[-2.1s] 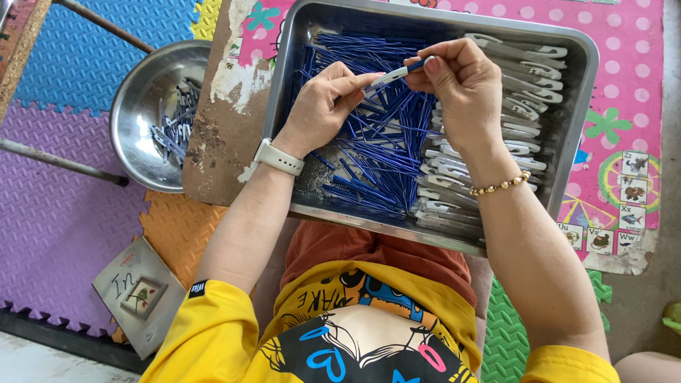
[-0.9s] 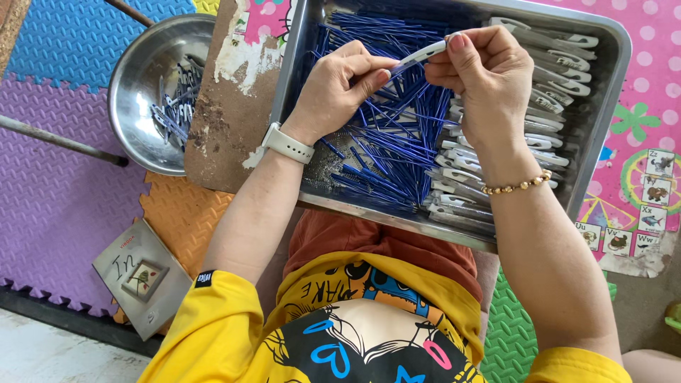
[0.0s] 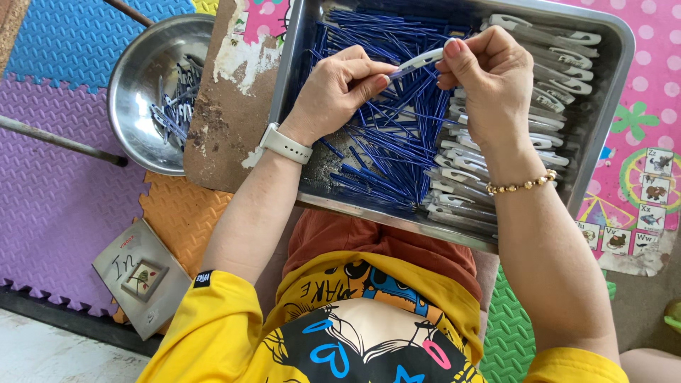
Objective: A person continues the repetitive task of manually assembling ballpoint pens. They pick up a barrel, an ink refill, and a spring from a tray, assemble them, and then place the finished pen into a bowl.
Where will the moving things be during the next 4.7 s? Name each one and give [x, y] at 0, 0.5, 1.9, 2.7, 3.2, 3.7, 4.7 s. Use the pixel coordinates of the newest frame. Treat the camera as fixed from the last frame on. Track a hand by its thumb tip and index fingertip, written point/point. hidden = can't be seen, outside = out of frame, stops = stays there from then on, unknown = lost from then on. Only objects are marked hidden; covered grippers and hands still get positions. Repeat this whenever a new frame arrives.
right hand: [448, 39]/[455, 57] [450, 37]/[450, 51] [449, 41]/[444, 47] [450, 40]/[452, 60] [452, 40]/[449, 49] [446, 44]/[448, 53] [451, 41]/[446, 47]

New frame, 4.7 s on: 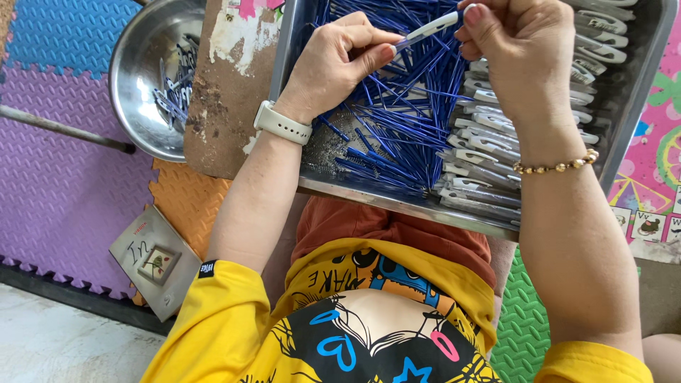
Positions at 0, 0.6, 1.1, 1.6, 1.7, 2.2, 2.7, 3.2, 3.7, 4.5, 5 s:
white and clear pen barrel: [419, 35] [419, 40] [415, 43] [414, 49] [414, 49] outside [181, 28] hidden hidden hidden hidden
left hand: [395, 52]/[404, 39] [395, 56]/[403, 43] [397, 54]/[402, 57] [399, 62]/[405, 66] [400, 62]/[403, 68] [377, 13]/[376, 20] [173, 45]/[178, 43] outside [403, 32]/[406, 31] [330, 11]/[341, 27] [378, 14]/[367, 31]
right hand: [469, 3]/[462, 11] [460, 7]/[463, 32] [456, 7]/[463, 33] [444, 16]/[455, 36] [442, 20]/[455, 38] outside/[572, 20] [515, 29]/[522, 19] [523, 36]/[517, 24] outside [414, 76]/[425, 62] [364, 126]/[367, 123]

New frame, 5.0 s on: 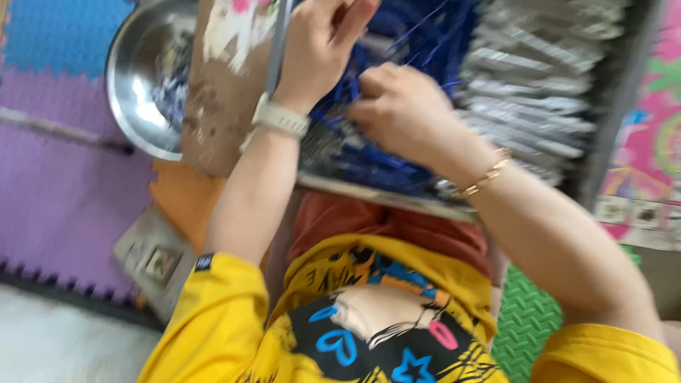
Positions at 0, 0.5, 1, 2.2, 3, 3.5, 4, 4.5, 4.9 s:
white and clear pen barrel: hidden [373, 13] [378, 20] [376, 39] outside [359, 3] outside outside [376, 25]
thin blue ink refill: hidden hidden hidden hidden hidden [420, 9] outside outside [419, 15]
left hand: [369, 8]/[358, 25] [382, 19]/[379, 26] [384, 27]/[384, 23] [399, 43]/[384, 36] [372, 11]/[372, 0] [369, 7]/outside [363, 3]/outside [364, 5]/outside [386, 31]/[397, 15]
right hand: [357, 121]/[360, 118] [345, 123]/[339, 118] [397, 65]/[393, 59] [414, 34]/[417, 20] [439, 34]/[438, 25] [443, 10]/[453, 16] outside outside/[491, 2] outside

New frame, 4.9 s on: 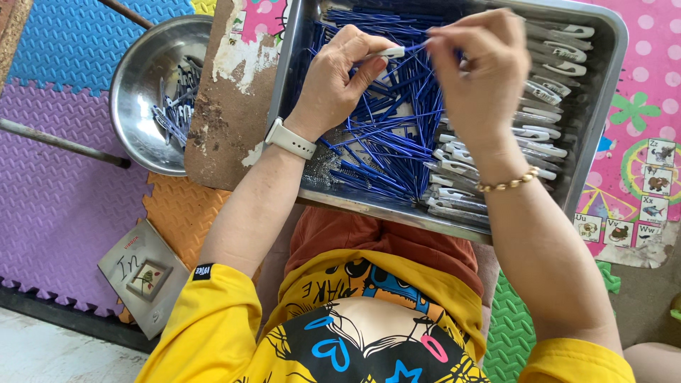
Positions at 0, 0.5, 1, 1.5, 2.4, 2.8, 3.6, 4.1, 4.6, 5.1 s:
white and clear pen barrel: [377, 55] [371, 45] [374, 49] [379, 61] [380, 64] [388, 58] [412, 36] [417, 35] [423, 49] [419, 45]
blue pen plunger: hidden hidden [434, 28] [431, 43] [413, 53] [419, 46] hidden hidden hidden hidden
left hand: [386, 60]/[395, 47] [378, 48]/[386, 37] [383, 54]/[392, 41] [389, 67]/[398, 52] [387, 71]/[393, 57] [389, 65]/[397, 50] [375, 50]/[387, 32] [377, 53]/[387, 35] [385, 65]/[394, 48] [384, 63]/[394, 55]
right hand: [428, 35]/[430, 33] [405, 80]/[410, 81] [429, 47]/[436, 34] [425, 48]/[446, 33] [421, 49]/[424, 41] [428, 51]/[426, 38] [462, 19]/[459, 19] [461, 17]/[458, 20] [417, 47]/[448, 26] [434, 45]/[444, 15]

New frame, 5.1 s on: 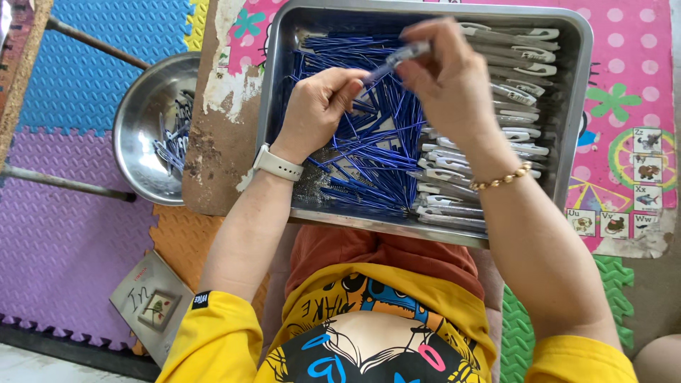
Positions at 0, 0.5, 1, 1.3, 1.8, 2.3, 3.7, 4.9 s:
white and clear pen barrel: hidden hidden hidden [427, 78] [360, 55] hidden [348, 46] [369, 66]
left hand: [360, 84]/[370, 75] [260, 38]/[269, 40] [124, 104]/[98, 81] [324, 94]/[325, 52] [343, 44]/[352, 42] [337, 55]/[330, 72] [352, 63]/[353, 60] [366, 78]/[376, 70]
right hand: [406, 62]/[411, 34] [467, 84]/[468, 72] [480, 77]/[477, 65] [436, 62]/[442, 42] [417, 69]/[414, 63] [360, 151]/[361, 145] [337, 157]/[335, 151] [387, 76]/[392, 71]

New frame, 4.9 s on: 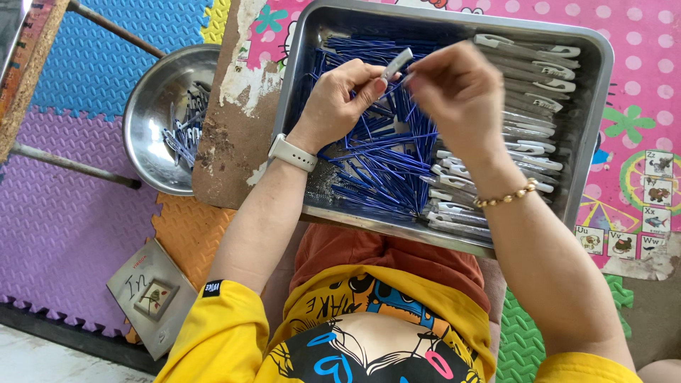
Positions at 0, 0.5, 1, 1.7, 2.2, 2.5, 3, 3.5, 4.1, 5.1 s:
white and clear pen barrel: [390, 70] [397, 78] [398, 82] [395, 80] [388, 62] [374, 46] [373, 47] [388, 71] [399, 91] [369, 47]
thin blue ink refill: hidden hidden hidden hidden hidden hidden [383, 114] [472, 62] [474, 56] hidden
left hand: [386, 82]/[396, 75] [389, 91]/[399, 79] [390, 93]/[401, 82] [388, 92]/[398, 80] [380, 79]/[391, 66] [370, 67]/[380, 55] [371, 66]/[380, 53] [381, 83]/[391, 73] [391, 101]/[400, 88] [367, 64]/[376, 50]
right hand: [408, 81]/[414, 77] [424, 61]/[435, 58] [431, 56]/[440, 53] [425, 67]/[420, 64] [415, 87]/[411, 44] [393, 148]/[391, 133] [403, 111]/[396, 106] [534, 3]/outside [548, 10]/[558, 13] [390, 110]/[394, 107]

